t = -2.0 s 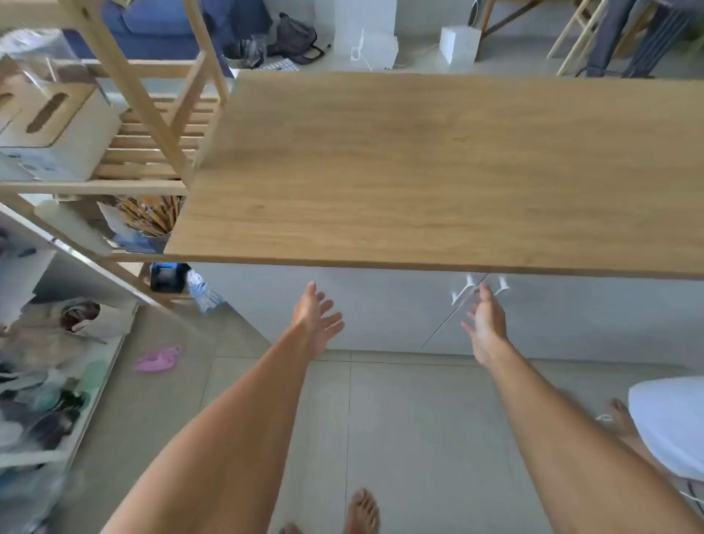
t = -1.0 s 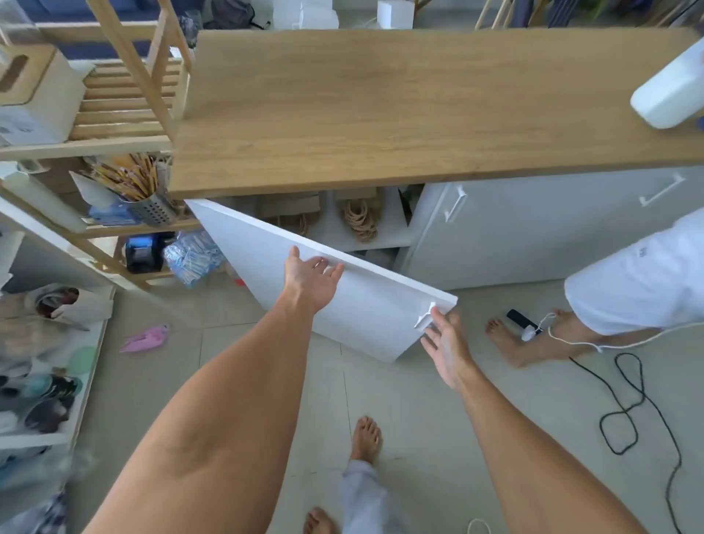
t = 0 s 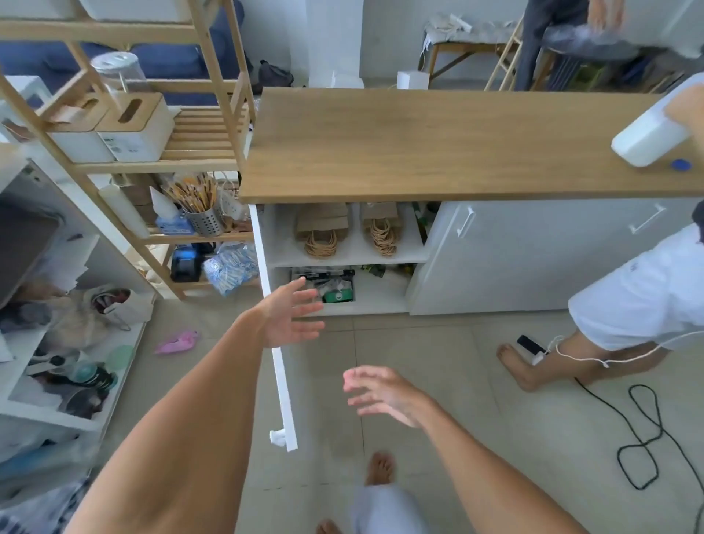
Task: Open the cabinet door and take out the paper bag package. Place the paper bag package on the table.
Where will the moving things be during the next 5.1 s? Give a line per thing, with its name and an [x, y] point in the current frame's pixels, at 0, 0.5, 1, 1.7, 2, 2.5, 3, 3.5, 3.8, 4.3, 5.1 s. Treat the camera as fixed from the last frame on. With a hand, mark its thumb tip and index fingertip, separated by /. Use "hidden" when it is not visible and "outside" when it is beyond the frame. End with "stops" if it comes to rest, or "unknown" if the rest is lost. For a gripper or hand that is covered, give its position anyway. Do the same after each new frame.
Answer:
white cabinet door: [275, 347] [249, 275] stops
plastic package of small paper bags: [381, 225] [381, 225] [382, 221] [385, 260] [358, 224] [269, 107] [368, 102] [430, 129] stops
left hand: [306, 281]/[320, 298] [354, 237]/[353, 250] [363, 212]/[362, 226] [374, 250]/[365, 267] [343, 214]/[322, 233] [241, 80]/[224, 117] [356, 83]/[345, 111] [423, 111]/[412, 141] [407, 108]/[399, 141] [311, 203]/[309, 222] [298, 223]/[291, 232]
right hand: [345, 385]/[345, 383] [408, 238]/[409, 251] [398, 212]/[402, 226] [401, 251]/[401, 266] [383, 216]/[383, 240] [299, 90]/[304, 124] [390, 91]/[391, 111] [447, 116]/[443, 133] [464, 131]/[460, 148] [405, 220]/[405, 228] [344, 231]/[356, 237]

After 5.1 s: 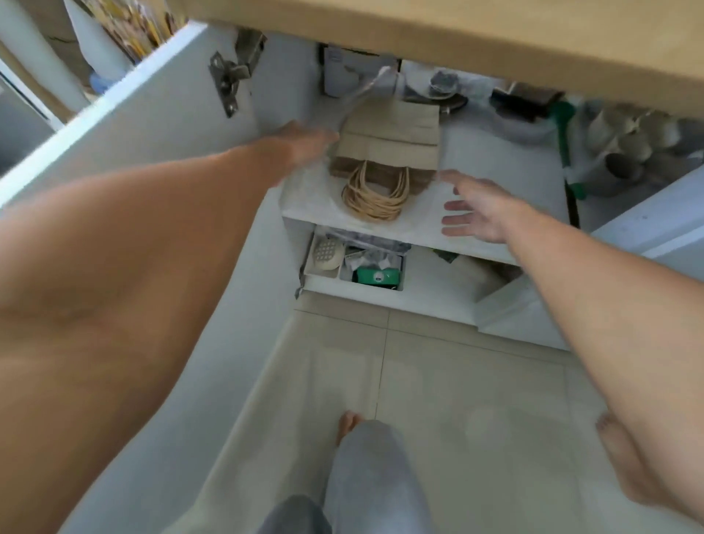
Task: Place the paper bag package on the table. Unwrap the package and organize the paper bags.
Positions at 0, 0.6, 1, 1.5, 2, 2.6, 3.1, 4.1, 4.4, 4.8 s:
plastic package of large paper bags: [385, 154] [389, 175] [399, 241] hidden outside outside outside stops
left hand: [338, 131]/[319, 151] [355, 177]/[344, 193] [337, 230]/[332, 255] unknown
right hand: [432, 174]/[447, 192] [430, 187]/[431, 197] [458, 255]/[455, 259] unknown

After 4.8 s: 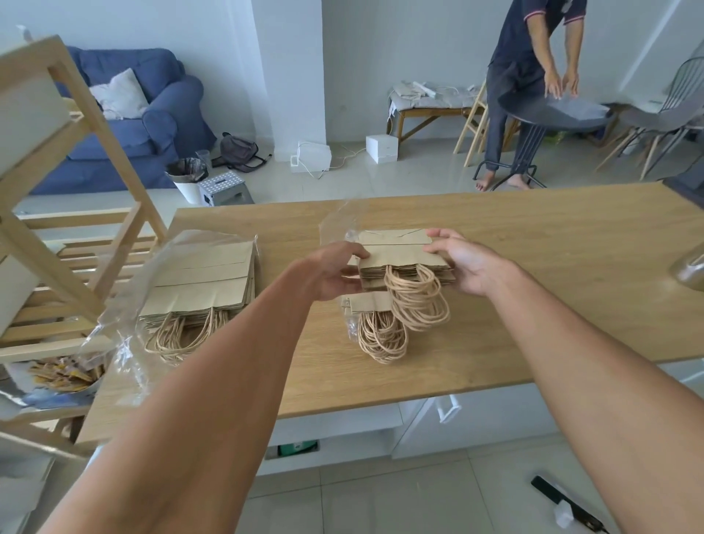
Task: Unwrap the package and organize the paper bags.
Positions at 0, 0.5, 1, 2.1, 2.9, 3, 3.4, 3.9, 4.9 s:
stack of small paper bags: [403, 259] [361, 245] [298, 322] [288, 328] stops
left hand: [369, 260]/[364, 253] [317, 268]/[329, 255] [305, 328]/[267, 288] [291, 325]/[275, 301] [282, 331]/[266, 305] stops
right hand: [424, 253]/[423, 236] [394, 272]/[393, 245] [309, 300]/[320, 305] [284, 297]/[294, 279] [289, 300]/[302, 280] [277, 302]/[299, 279] [284, 299]/[297, 284] [286, 300]/[292, 274] [270, 303]/[290, 276]

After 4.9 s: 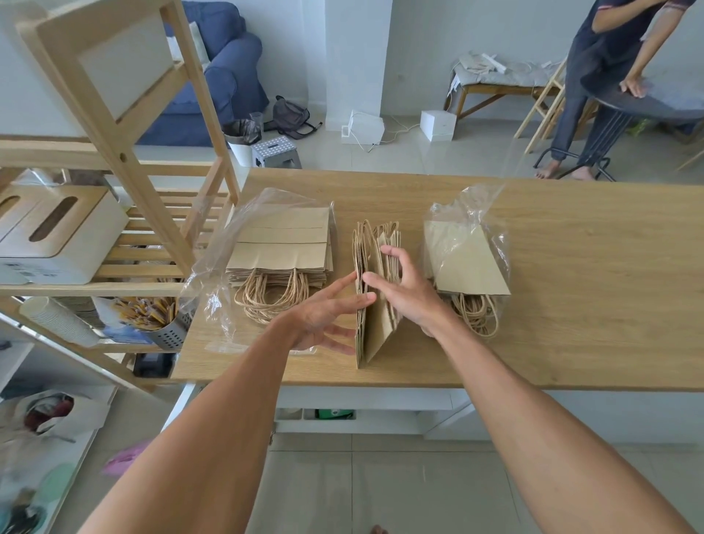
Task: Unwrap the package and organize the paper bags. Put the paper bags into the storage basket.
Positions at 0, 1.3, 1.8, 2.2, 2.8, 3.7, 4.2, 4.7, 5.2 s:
stack of small paper bags: [375, 299] [382, 304] [380, 274] [364, 283] outside outside [11, 5] [19, 18] outside
left hand: [377, 297]/[356, 270] [368, 315]/[367, 295] [350, 285]/[353, 274] [343, 296]/[343, 277] [37, 45]/[56, 35] outside outside outside outside
right hand: [365, 271]/[381, 247] [399, 294]/[410, 240] [392, 298]/[411, 262] [393, 300]/[393, 283] [194, 34]/outside outside outside outside/[71, 44] outside

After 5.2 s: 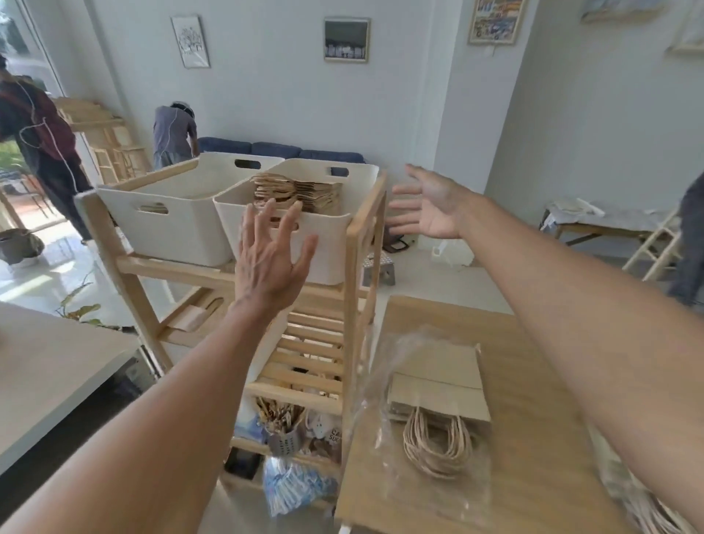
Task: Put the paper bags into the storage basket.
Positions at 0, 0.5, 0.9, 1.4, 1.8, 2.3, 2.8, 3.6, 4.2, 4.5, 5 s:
stack of large paper bags: hidden hidden [443, 387] [439, 390] [440, 393] [457, 387] [534, 383] [572, 487] [569, 478] stops
left hand: [313, 235]/[296, 207] [427, 377]/[421, 372] [408, 381]/[404, 399] [404, 384]/[395, 392] [403, 387]/[404, 392] [419, 379]/[418, 372] [480, 389]/[483, 384] [598, 455]/[573, 449] [595, 446]/[536, 416] [593, 449]/[540, 423] [594, 449]/[540, 420]
right hand: [398, 173]/[390, 202] [484, 371]/[486, 390] [478, 402]/[480, 403] [473, 401]/[477, 396] [475, 400]/[479, 400] [496, 389]/[493, 376] [594, 415]/[588, 406] [576, 428]/[562, 438] [580, 430]/[582, 411] [600, 417]/[583, 403] [571, 413]/[568, 404]

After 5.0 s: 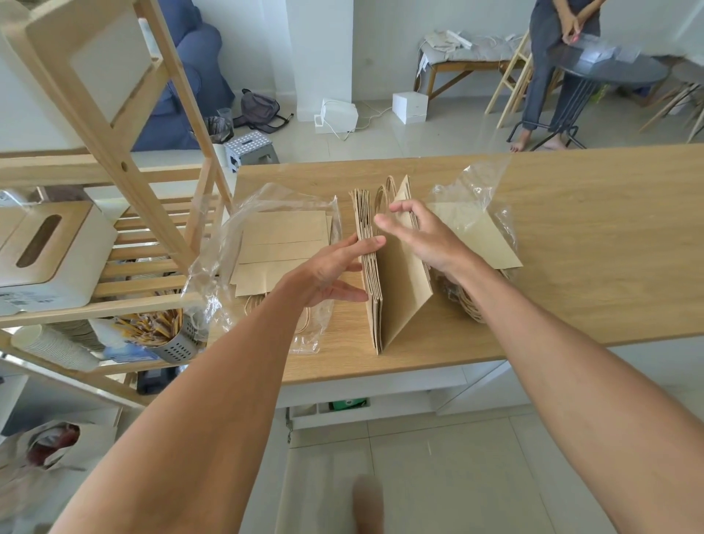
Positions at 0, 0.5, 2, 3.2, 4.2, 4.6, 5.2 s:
stack of large paper bags: [388, 270] [387, 269] [400, 241] [195, 172] outside outside outside
left hand: [390, 238]/[368, 236] [389, 238]/[362, 235] [350, 230]/[356, 236] [97, 160]/[75, 139] outside outside outside
right hand: [381, 216]/[385, 211] [371, 217]/[388, 191] [444, 225]/[441, 193] [268, 153]/[270, 112] outside outside outside

